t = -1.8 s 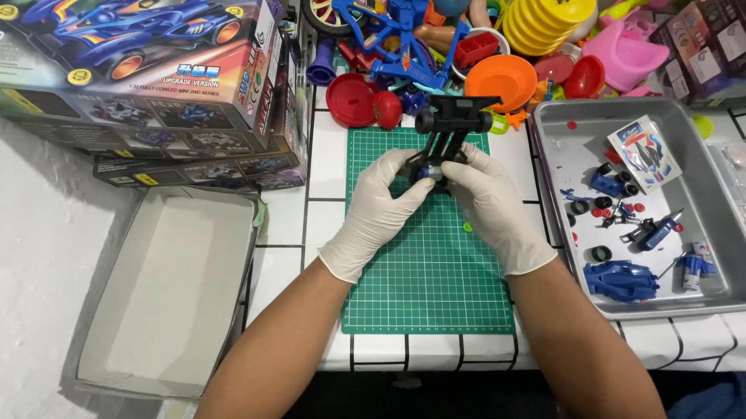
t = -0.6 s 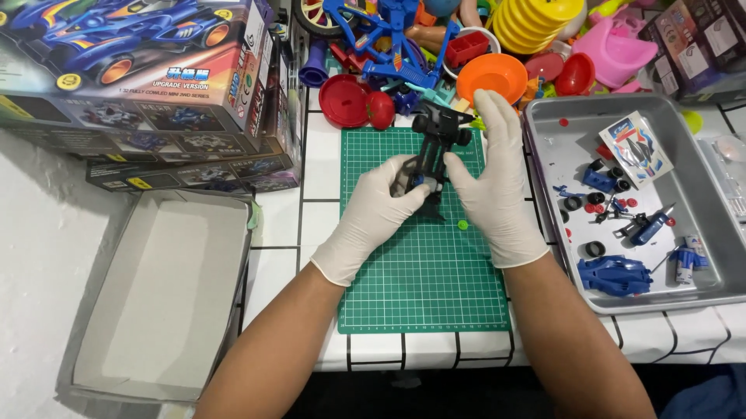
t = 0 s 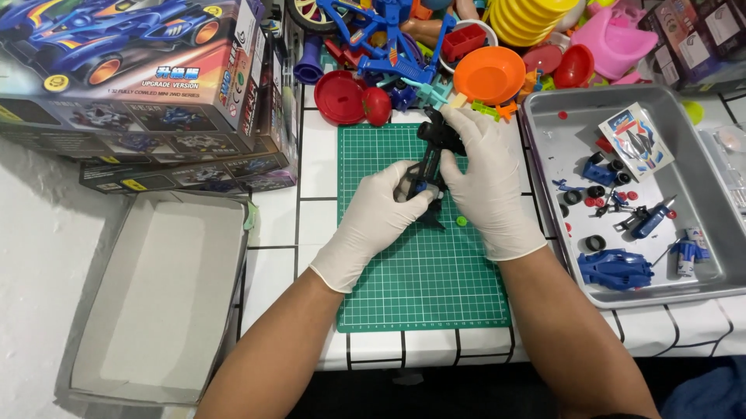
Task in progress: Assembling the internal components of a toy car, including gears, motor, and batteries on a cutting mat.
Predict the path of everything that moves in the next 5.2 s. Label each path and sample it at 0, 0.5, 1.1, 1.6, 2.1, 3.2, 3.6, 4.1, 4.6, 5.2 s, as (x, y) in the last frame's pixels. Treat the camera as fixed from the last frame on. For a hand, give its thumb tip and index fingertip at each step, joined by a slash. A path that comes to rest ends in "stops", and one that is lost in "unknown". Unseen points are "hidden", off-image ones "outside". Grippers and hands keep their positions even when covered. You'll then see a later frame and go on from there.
black toy car chassis: (431, 165) (431, 171) (426, 197) (421, 192) (421, 188) (421, 192) (423, 190) (427, 189) (423, 190) (417, 194)
left hand: (432, 197)/(428, 174) (433, 188)/(430, 179) (437, 180)/(441, 176) (426, 175)/(431, 165) (429, 172)/(427, 162) (430, 179)/(435, 159) (434, 180)/(435, 159) (431, 161)/(435, 159) (407, 154)/(431, 164) (423, 196)/(409, 167)
right hand: (448, 153)/(444, 110) (448, 151)/(442, 117) (443, 177)/(429, 142) (450, 166)/(433, 137) (470, 140)/(480, 164) (477, 242)/(477, 214) (477, 241)/(475, 217) (495, 230)/(496, 253) (521, 239)/(515, 256) (674, 260)/(661, 256)

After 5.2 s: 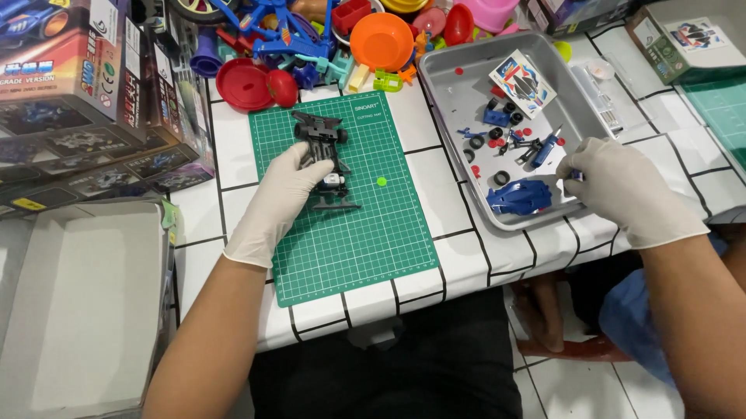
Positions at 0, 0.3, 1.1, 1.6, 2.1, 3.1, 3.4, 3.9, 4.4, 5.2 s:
black toy car chassis: (324, 161) (321, 163) (314, 163) (319, 169) (319, 171) (320, 170) (319, 174) (309, 175) stops
thin metal axle: (557, 182) (557, 182) (554, 172) (478, 152) (370, 204) stops
black rubber tire: (477, 141) (477, 141) (477, 141) (477, 141) (477, 141) (477, 141) (477, 140) (338, 126) (337, 123) (324, 129)
black wheel hub: (495, 133) (495, 133) (495, 133) (495, 133) (495, 133) hidden hidden (335, 130) (306, 124) (316, 129)
left hand: (330, 162)/(317, 140) (322, 160)/(328, 146) (312, 163)/(297, 140) (314, 165)/(304, 149) (319, 148)/(318, 145) (340, 153)/(342, 144) (331, 149)/(337, 142) (327, 144)/(307, 106) (305, 132)/(299, 107) (321, 133)/(312, 112)
right hand: (572, 183)/(563, 182) (558, 185)/(567, 186) (559, 173)/(554, 165) (485, 158)/(481, 146) (385, 188)/(387, 180) (480, 142)/(474, 134) (471, 149)/(467, 143) (339, 128)/(333, 108) (336, 125)/(332, 106) (324, 133)/(329, 125)

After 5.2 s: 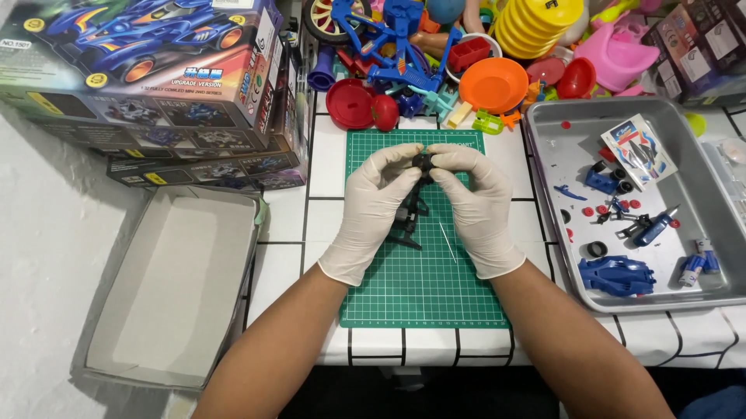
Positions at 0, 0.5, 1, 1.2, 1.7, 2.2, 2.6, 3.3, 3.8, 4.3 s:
black rubber tire: (427, 163) (420, 164) (428, 167) (428, 169) (428, 170) (429, 171) (430, 171) (428, 167) (450, 171) (452, 185)
black wheel hub: (420, 162) (417, 163) (428, 167) (428, 169) (428, 170) (429, 171) (430, 171) (428, 167) (450, 171) (452, 186)
left hand: (423, 167)/(419, 145) (425, 169)/(418, 146) (428, 180)/(421, 153) (425, 178)/(422, 154) (426, 173)/(426, 154) (426, 171)/(429, 158) (425, 170)/(431, 159) (425, 174)/(424, 156) (403, 159)/(403, 134) (386, 155)/(394, 134)
right hand: (427, 168)/(434, 161) (423, 173)/(428, 167) (424, 177)/(430, 150) (424, 181)/(432, 155) (423, 182)/(433, 159) (423, 181)/(433, 167) (426, 180)/(436, 170) (431, 171)/(433, 149) (444, 176)/(449, 160) (467, 188)/(450, 180)

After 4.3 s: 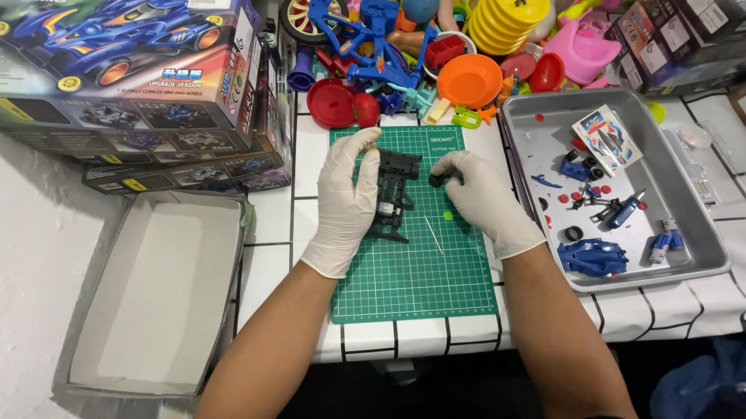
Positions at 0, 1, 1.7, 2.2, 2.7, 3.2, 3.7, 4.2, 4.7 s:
black rubber tire: (574, 233) (575, 237) hidden hidden (525, 127) (387, 154) (406, 161) stops
black wheel hub: (596, 172) (596, 172) (596, 172) (598, 170) (524, 129) (384, 154) (396, 155) (400, 157) (407, 162)
left hand: (371, 151)/(378, 131) (379, 154)/(339, 105) (374, 153)/(345, 107) (380, 156)/(351, 108) (389, 161)/(382, 128) (390, 153)/(391, 139) (402, 160)/(395, 138) (400, 158)/(399, 141) (413, 175)/(401, 146)
right hand: (451, 182)/(433, 175) (557, 226)/(575, 218) (598, 176)/(600, 170) (591, 189)/(599, 184) (513, 139)/(530, 114) (382, 165)/(387, 161) (405, 163)/(416, 147) (405, 162)/(414, 151) (408, 164)/(410, 140)

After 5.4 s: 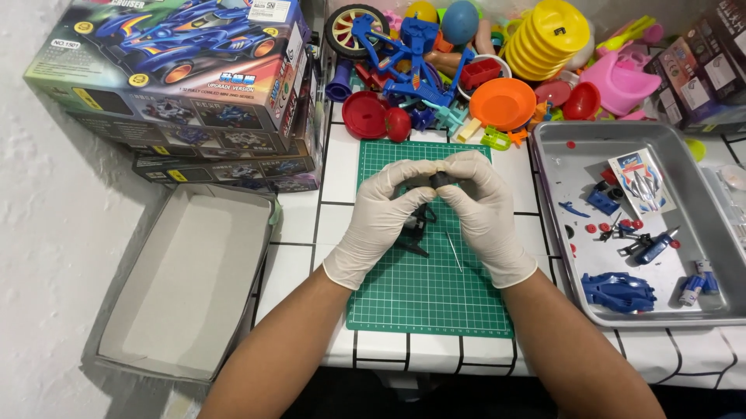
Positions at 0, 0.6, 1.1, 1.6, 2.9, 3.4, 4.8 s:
black rubber tire: (441, 179) (437, 176) (438, 179) (433, 177) (452, 169) hidden hidden
black wheel hub: (441, 179) (437, 176) (438, 179) (433, 177) (452, 169) hidden hidden
left hand: (439, 190)/(436, 164) (435, 185)/(428, 159) (438, 186)/(435, 166) (435, 178)/(435, 163) (422, 167)/(422, 152) (439, 179)/(436, 171) (433, 183)/(436, 167)
right hand: (442, 182)/(445, 170) (437, 183)/(441, 163) (437, 185)/(442, 174) (431, 189)/(437, 169) (453, 172)/(460, 149) (455, 182)/(436, 132) (463, 191)/(416, 173)

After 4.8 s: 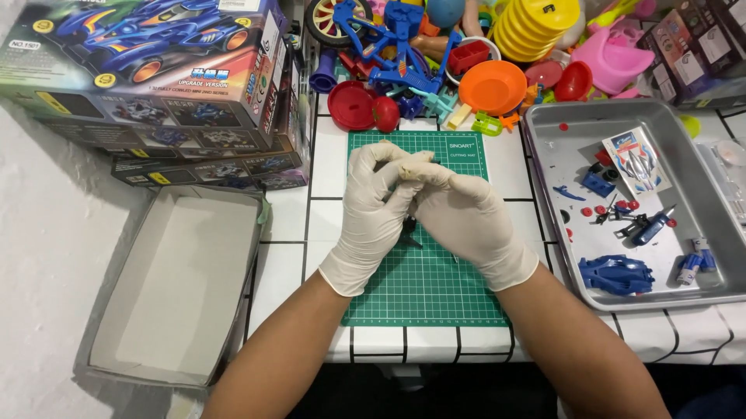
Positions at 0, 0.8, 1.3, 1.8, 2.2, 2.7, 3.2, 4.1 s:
left hand: (421, 175)/(423, 158) (451, 193)/(435, 183) (457, 200)/(445, 203) (464, 206)/(445, 193) (468, 218)/(458, 221) (489, 247)/(467, 223) (494, 242)/(480, 239) (509, 267)/(497, 263)
right hand: (452, 182)/(403, 166) (434, 192)/(422, 123) (504, 153)/(436, 116) (534, 160)/(473, 100) (540, 151)/(474, 96) (553, 148)/(500, 95) (529, 128)/(509, 102) (525, 123)/(506, 95)

